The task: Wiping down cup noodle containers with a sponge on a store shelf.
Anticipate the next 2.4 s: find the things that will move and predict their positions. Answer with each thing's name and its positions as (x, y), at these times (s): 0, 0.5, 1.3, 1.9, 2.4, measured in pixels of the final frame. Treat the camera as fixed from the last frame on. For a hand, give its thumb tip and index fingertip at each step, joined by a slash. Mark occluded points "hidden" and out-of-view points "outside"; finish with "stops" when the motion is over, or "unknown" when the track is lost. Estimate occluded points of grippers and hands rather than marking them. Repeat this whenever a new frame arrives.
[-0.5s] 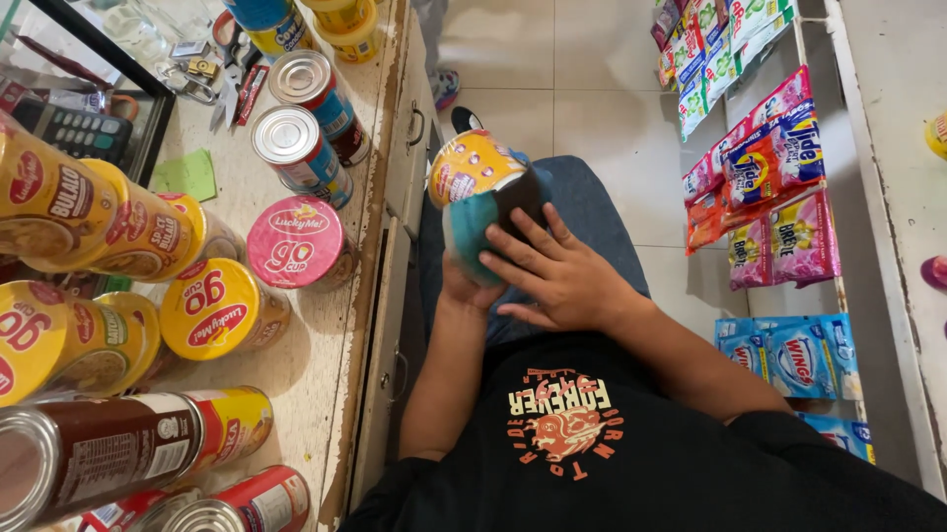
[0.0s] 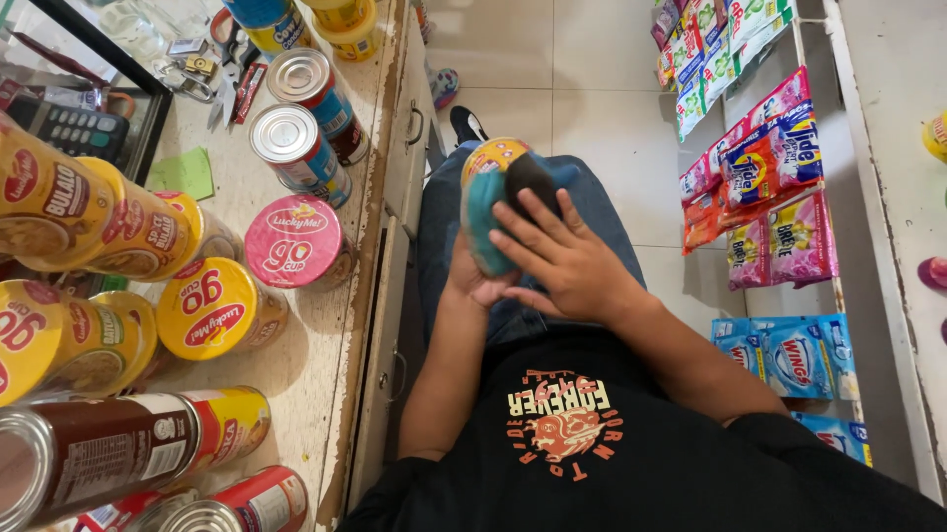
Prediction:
left hand: (472, 196)/(511, 170) (472, 206)/(516, 190) stops
right hand: (506, 287)/(496, 227) (521, 270)/(515, 209) (511, 295)/(494, 240) stops

